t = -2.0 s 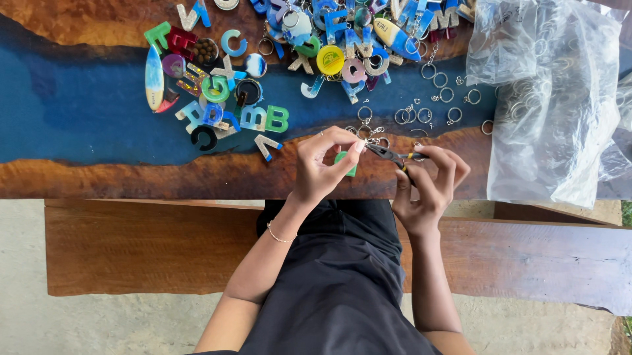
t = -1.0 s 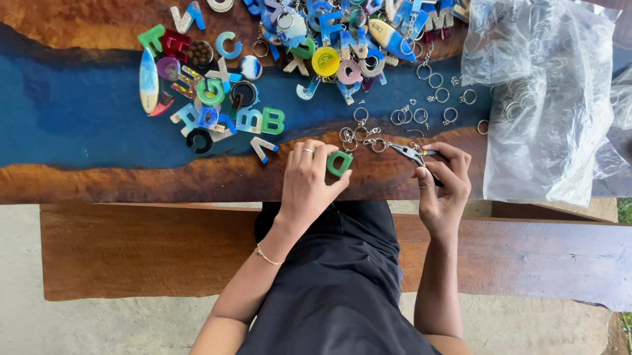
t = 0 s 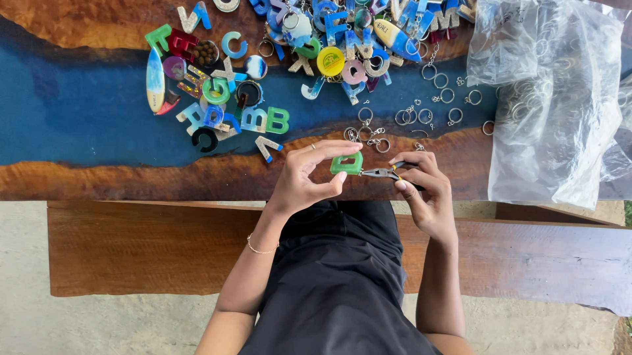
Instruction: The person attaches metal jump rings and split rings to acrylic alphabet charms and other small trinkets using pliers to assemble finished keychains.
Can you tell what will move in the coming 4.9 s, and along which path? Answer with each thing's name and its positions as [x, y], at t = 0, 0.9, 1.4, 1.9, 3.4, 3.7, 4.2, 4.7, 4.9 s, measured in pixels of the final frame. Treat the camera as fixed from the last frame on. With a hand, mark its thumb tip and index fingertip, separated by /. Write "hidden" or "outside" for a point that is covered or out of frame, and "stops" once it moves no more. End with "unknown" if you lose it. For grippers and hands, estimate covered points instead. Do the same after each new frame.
needle-nose pliers: [386, 174] [384, 180] [381, 169] [379, 168] [378, 157] stops
green letter D charm: [347, 163] [347, 170] [340, 162] [338, 149] [332, 139] [333, 138] [330, 148] stops
metal key ring with chain: [359, 175] [365, 182] [358, 166] [353, 155] [350, 140] [350, 141] hidden hidden hidden
left hand: [349, 176]/[358, 153] [345, 182]/[358, 161] [357, 173]/[360, 156] [349, 155]/[354, 150] [344, 146]/[351, 138] [347, 147]/[351, 136] [347, 153]/[347, 138] stops
right hand: [395, 181]/[394, 191] [393, 184]/[394, 199] [391, 174]/[393, 191] [387, 171]/[391, 191] [386, 162]/[384, 177] [387, 161]/[385, 173] [386, 162]/[389, 171] stops

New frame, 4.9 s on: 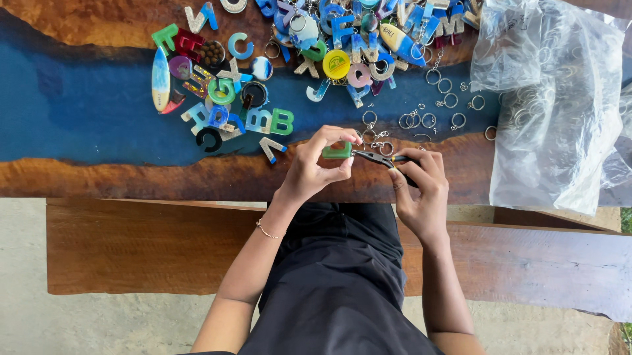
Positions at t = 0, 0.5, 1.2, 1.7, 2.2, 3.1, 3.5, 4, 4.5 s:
needle-nose pliers: [382, 160] [387, 157] [387, 158] [385, 160] [384, 159] [442, 148] [455, 141] [463, 137] [482, 140]
green letter D charm: [337, 150] [362, 157] [359, 157] [363, 161] [355, 158] [410, 16] stops
left hand: [354, 158]/[354, 143] [354, 148]/[357, 146] [356, 149]/[356, 149] [358, 152]/[358, 152] [356, 149]/[355, 151] outside [325, 18]/[335, 20] [310, 111]/[317, 112] [361, 114]/[361, 116]
right hand: [392, 167]/[393, 176] [394, 164]/[393, 176] [392, 172]/[393, 177] [392, 171]/[392, 178] [391, 168]/[390, 178] [447, 161]/[430, 173] [462, 160]/[438, 166] [468, 154]/[440, 163] [480, 159]/[452, 161]

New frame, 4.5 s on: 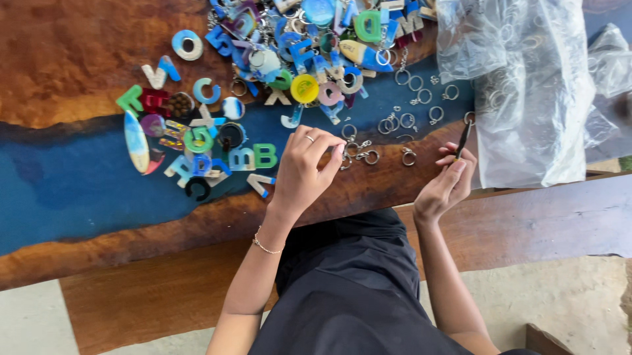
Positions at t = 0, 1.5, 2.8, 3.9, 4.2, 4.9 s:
needle-nose pliers: [462, 143] [455, 141] [438, 147] [392, 172] [411, 169] [442, 170]
left hand: [340, 146]/[341, 148] [397, 126]/[393, 108] [398, 115]/[398, 117] [364, 166]/[370, 156] [377, 142]/[376, 147] [410, 94]/[422, 89]
right hand: [464, 162]/[438, 167] [460, 158]/[438, 168] [446, 160]/[430, 167] [400, 182]/[401, 189] [420, 179]/[420, 190] [450, 182]/[442, 195]

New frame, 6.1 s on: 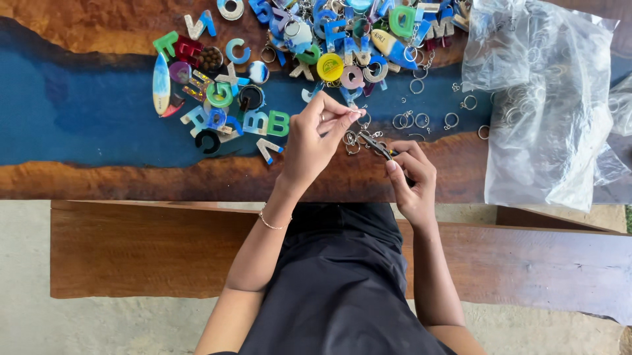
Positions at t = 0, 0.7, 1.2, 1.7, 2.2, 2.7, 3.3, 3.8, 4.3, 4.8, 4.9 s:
needle-nose pliers: [380, 149] [372, 150] [376, 149] [376, 151] [380, 147] [373, 148] [373, 151] [368, 153] stops
metal key ring with chain: [361, 116] [347, 119] [348, 128] [340, 130] [328, 124] [332, 113] [329, 121] [337, 120] [339, 122] stops
left hand: [360, 114]/[349, 114] [353, 118]/[345, 118] [357, 129]/[350, 128] [344, 126]/[340, 127] [339, 124]/[335, 124] [337, 122]/[343, 112] [341, 128]/[340, 118] [343, 131]/[344, 117] [344, 131]/[347, 118] stops
right hand: [391, 161]/[386, 178] [383, 159]/[381, 178] [386, 157]/[383, 178] [382, 159]/[378, 178] [389, 157]/[385, 175] [384, 158]/[380, 177] [382, 160]/[380, 178] stops

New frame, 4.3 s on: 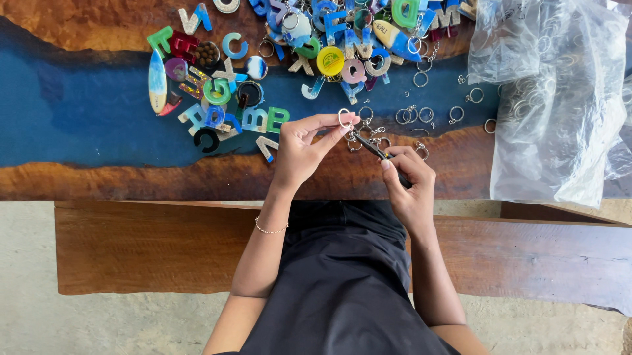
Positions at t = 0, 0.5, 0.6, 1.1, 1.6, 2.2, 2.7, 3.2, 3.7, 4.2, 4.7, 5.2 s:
needle-nose pliers: [375, 151] [375, 152] [375, 152] [374, 154] [375, 153] [390, 141] [386, 141] [382, 142] [383, 142] [379, 147] [374, 155] [376, 156]
metal key ring with chain: [346, 118] [348, 121] [348, 121] [346, 126] [348, 131] [374, 115] [364, 123] [363, 125] [362, 121] [350, 134] [347, 141] [349, 141]
blue and white round charm: [256, 67] [256, 67] [256, 67] [256, 67] [256, 67] [256, 67] [256, 67] [254, 74] [270, 76] stops
black round bottle-cap charm: [249, 94] [249, 94] [249, 94] [249, 94] [249, 94] [249, 94] [249, 94] [248, 95] [247, 96] [254, 92] [331, 131] [334, 133]
left hand: [351, 128]/[354, 115] [352, 128]/[356, 116] [352, 129]/[356, 117] [352, 132]/[357, 124] [353, 132]/[358, 130] [336, 139]/[334, 141] [227, 71]/[236, 53] [251, 79]/[252, 56] [258, 102]/[252, 78] [267, 89]/[250, 79] [337, 125]/[337, 107] [340, 125]/[340, 110]
right hand: [385, 161]/[384, 179] [386, 162]/[385, 181] [386, 161]/[384, 179] [384, 162]/[385, 182] [384, 161]/[382, 176] [398, 154]/[391, 165] [394, 155]/[392, 174] [390, 155]/[388, 174] [392, 154]/[389, 173] [388, 157]/[386, 173] [383, 166]/[387, 181] [386, 167]/[389, 180]

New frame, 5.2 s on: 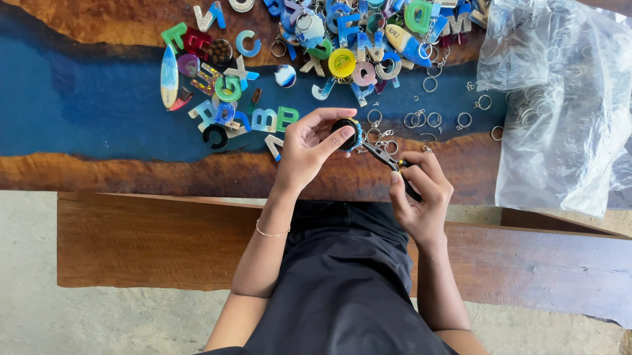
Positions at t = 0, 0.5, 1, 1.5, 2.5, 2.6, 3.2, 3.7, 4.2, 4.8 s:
needle-nose pliers: [386, 159] [389, 157] [391, 147] [389, 147] [384, 158] [384, 158] [381, 164] [380, 166] [382, 167] [380, 171]
metal key ring with chain: [359, 143] [362, 142] [366, 120] [364, 125] [358, 145] [357, 146] [356, 154] [353, 156] [355, 156] [356, 165]
black round bottle-cap charm: [346, 134] [348, 137] [361, 138] [359, 138] [366, 154] [365, 155] [362, 163] [360, 166] [357, 169] [351, 183]
left hand: [351, 127]/[352, 111] [353, 131]/[353, 117] [370, 135]/[365, 127] [367, 132]/[365, 132] [363, 148]/[363, 147] [362, 149]/[363, 147] [358, 155]/[360, 153] [355, 159]/[355, 158] [353, 158]/[354, 156] [355, 165]/[354, 165]
right hand: [396, 170]/[397, 182] [398, 169]/[401, 182] [400, 162]/[400, 175] [395, 162]/[397, 177] [387, 173]/[395, 182] [386, 173]/[395, 182] [388, 177]/[396, 183] [387, 177]/[395, 185] [384, 184]/[395, 188] [383, 187]/[395, 192]

